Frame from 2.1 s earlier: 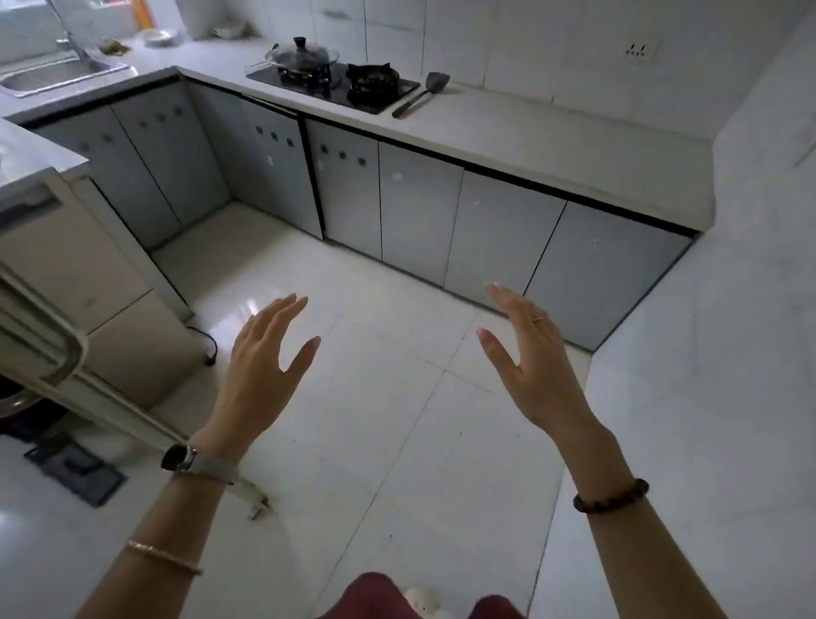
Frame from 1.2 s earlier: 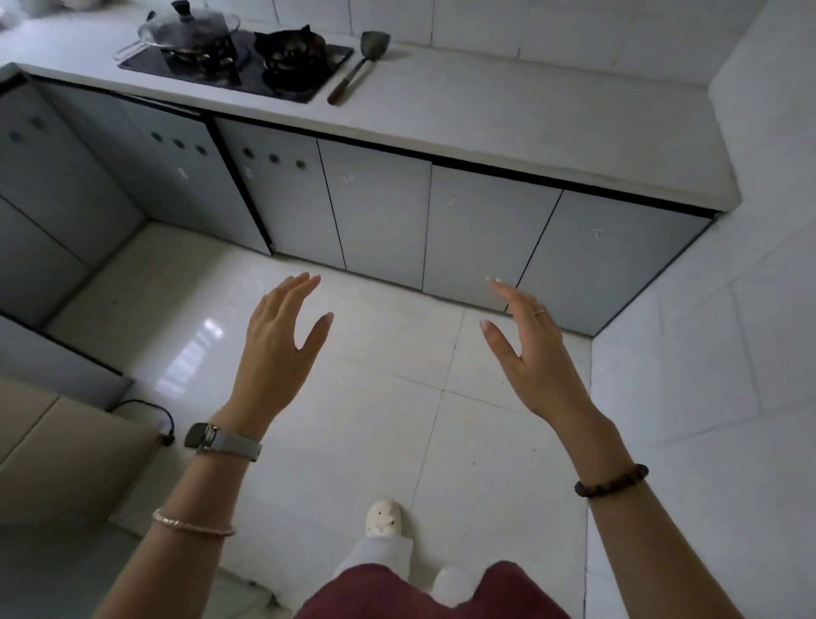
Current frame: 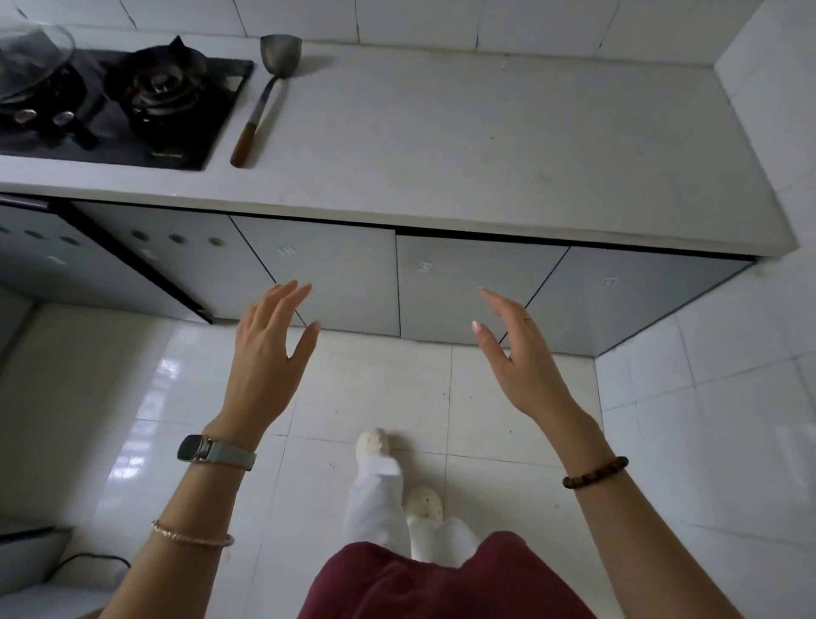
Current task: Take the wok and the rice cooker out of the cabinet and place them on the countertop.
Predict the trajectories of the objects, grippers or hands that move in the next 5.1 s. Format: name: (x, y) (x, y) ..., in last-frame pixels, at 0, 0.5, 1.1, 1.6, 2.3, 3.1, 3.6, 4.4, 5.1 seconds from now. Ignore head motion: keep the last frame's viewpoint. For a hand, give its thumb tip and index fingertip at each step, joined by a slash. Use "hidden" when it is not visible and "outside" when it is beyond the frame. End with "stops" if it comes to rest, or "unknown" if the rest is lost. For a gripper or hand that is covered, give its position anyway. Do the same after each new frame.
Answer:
grey cabinet door with black frame: (467, 291) (467, 291) (468, 292) (470, 296) (499, 326) (548, 352) (551, 358) stops
left hand: (317, 325)/(307, 287) (328, 223)/(327, 201) (346, 220)/(348, 204) (351, 219)/(354, 203) (436, 332)/(436, 313) (510, 376)/(509, 352) (394, 295)/(405, 293) (357, 235)/(369, 226) (351, 251)/(358, 248)
right hand: (478, 324)/(481, 290) (451, 245)/(438, 246) (437, 228)/(421, 227) (439, 235)/(421, 234) (506, 331)/(477, 339) (634, 366)/(599, 381) (488, 275)/(500, 257) (420, 229)/(430, 215) (404, 251)/(410, 233)

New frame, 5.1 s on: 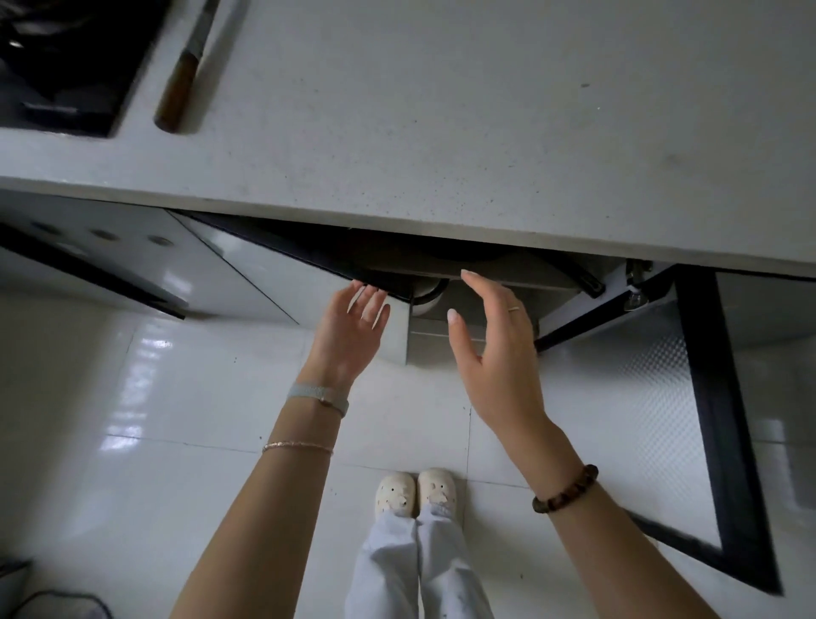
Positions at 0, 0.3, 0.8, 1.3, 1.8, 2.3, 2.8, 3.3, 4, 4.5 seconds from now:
grey cabinet door with black frame: (319, 287) (288, 301) (242, 326) (199, 348) (185, 349) (176, 361) stops
black wok with long handle: (472, 253) (472, 253) (472, 253) (472, 253) (472, 253) (472, 253) (472, 253) (472, 253) (465, 225) (466, 227)
left hand: (359, 285)/(371, 279) (306, 351)/(320, 345) (149, 420)/(186, 417) (7, 424)/(66, 424) (0, 413)/(13, 384) (299, 342)/(307, 324) (398, 300)/(407, 292) (425, 292)/(438, 286) (489, 294)/(499, 294) (492, 287)/(494, 300)
right hand: (458, 311)/(467, 275) (374, 358)/(377, 314) (165, 394)/(167, 348) (108, 383)/(105, 338) (175, 373)/(177, 328) (418, 349)/(428, 317) (476, 320)/(488, 300) (532, 282)/(551, 264) (503, 305)/(515, 292) (476, 307)/(478, 306)

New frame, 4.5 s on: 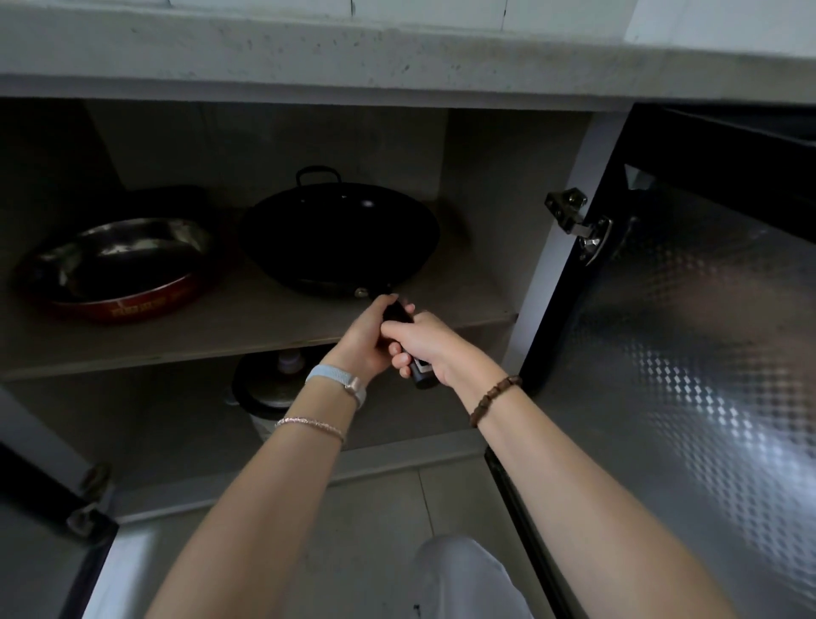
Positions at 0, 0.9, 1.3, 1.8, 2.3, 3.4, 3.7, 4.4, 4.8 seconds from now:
black wok with long handle: (339, 237) (237, 153) hidden hidden hidden outside outside outside outside
left hand: (399, 298)/(408, 313) (374, 298)/(382, 307) unknown
right hand: (384, 334)/(387, 332) (343, 355)/(347, 357) unknown

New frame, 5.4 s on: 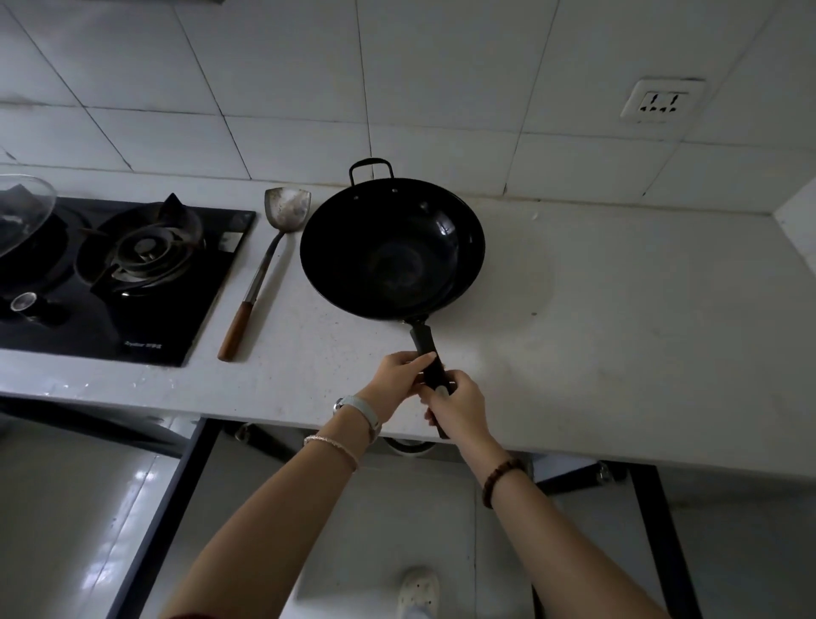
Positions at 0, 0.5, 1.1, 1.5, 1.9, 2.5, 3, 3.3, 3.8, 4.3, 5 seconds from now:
white and purple rice cooker: (408, 447) (408, 447) (408, 447) (408, 447) (408, 447) (408, 447) (408, 447) (408, 447) (405, 438) (401, 463) (356, 562)
left hand: (432, 357)/(433, 361) (496, 387)/(478, 364) (442, 448)/(437, 420) (358, 586)/(353, 557) (320, 561)/(320, 540) (367, 471)/(369, 465) (370, 445)/(375, 439) (371, 432)/(373, 436) (368, 419)/(367, 415) (362, 437)/(361, 442) (296, 559)/(299, 579)
right hand: (421, 382)/(432, 377) (497, 391)/(507, 378) (519, 452)/(542, 416) (495, 566)/(507, 522) (451, 521)/(461, 490) (442, 479)/(443, 471) (455, 448)/(452, 440) (455, 435)/(455, 429) (450, 424)/(448, 418) (441, 447)/(440, 444) (424, 535)/(425, 530)

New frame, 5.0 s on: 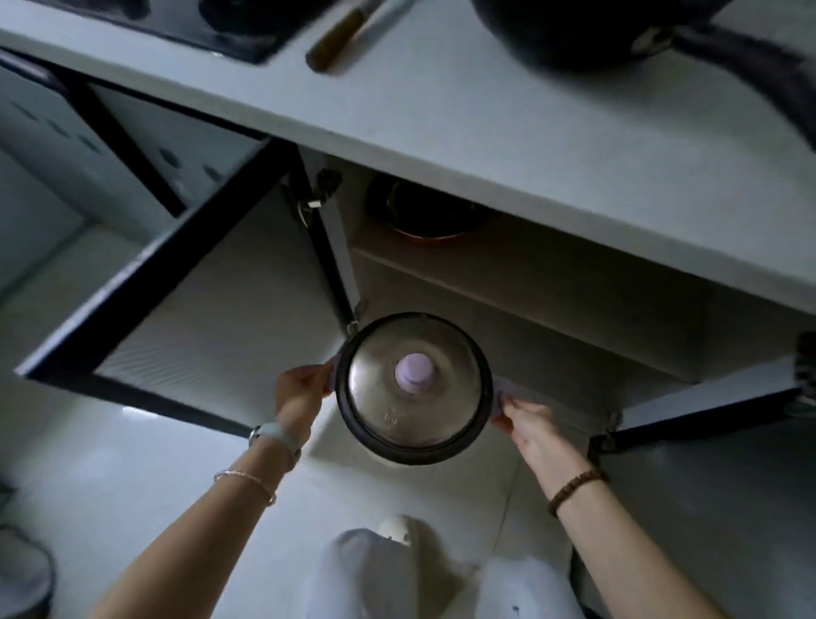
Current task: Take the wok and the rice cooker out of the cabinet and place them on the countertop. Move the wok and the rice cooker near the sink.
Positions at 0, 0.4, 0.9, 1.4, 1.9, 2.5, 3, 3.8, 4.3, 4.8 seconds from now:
grey cabinet door with black frame: (714, 510) (714, 510) (714, 510) (714, 510) (714, 510) (714, 510) (714, 510) (714, 510) (733, 545) (657, 477)
white and purple rice cooker: (413, 387) (420, 393) outside outside outside outside outside outside stops
left hand: (335, 367)/(334, 385) (255, 367)/(260, 409) (429, 72)/(448, 112) outside outside outside outside outside outside (603, 302)/(614, 259)
right hand: (497, 405)/(497, 405) (575, 392)/(571, 395) outside unknown

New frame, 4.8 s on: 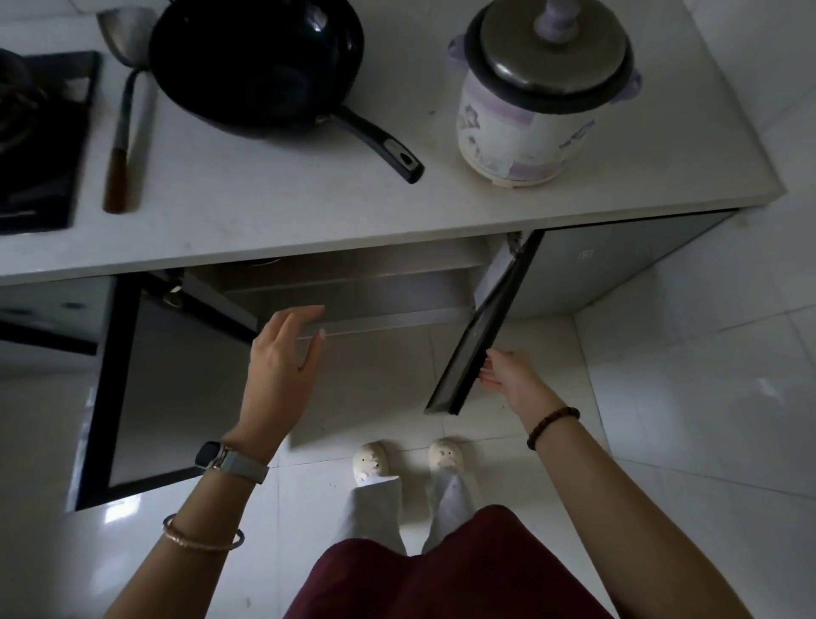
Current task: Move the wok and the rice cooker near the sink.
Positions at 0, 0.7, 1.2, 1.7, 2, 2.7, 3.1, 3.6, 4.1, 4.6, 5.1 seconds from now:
grey cabinet door with black frame: (482, 332) (446, 293) (449, 285) (444, 280) stops
grey cabinet door with black frame: (172, 389) (172, 389) (172, 389) (172, 389) (172, 389) (196, 375) (196, 375) (241, 355) (281, 309) (283, 308) (272, 305)
left hand: (319, 334)/(320, 311) (234, 326)/(243, 312) (269, 329)/(269, 309) (243, 337)/(241, 319) (185, 365)/(184, 347) (54, 449)/(71, 438) (59, 445)/(73, 433) (162, 411)/(182, 403) (263, 307)/(278, 303) (277, 260)/(286, 263) (261, 252)/(274, 249)
right hand: (484, 352)/(477, 358) (404, 282)/(406, 281) (392, 262)/(397, 249) (380, 258)/(382, 241) (310, 254)/(306, 214) (94, 359)/(81, 319) (103, 361)/(89, 322) (191, 325)/(182, 284) (322, 272)/(317, 235) (363, 246)/(357, 207) (350, 245)/(351, 202)

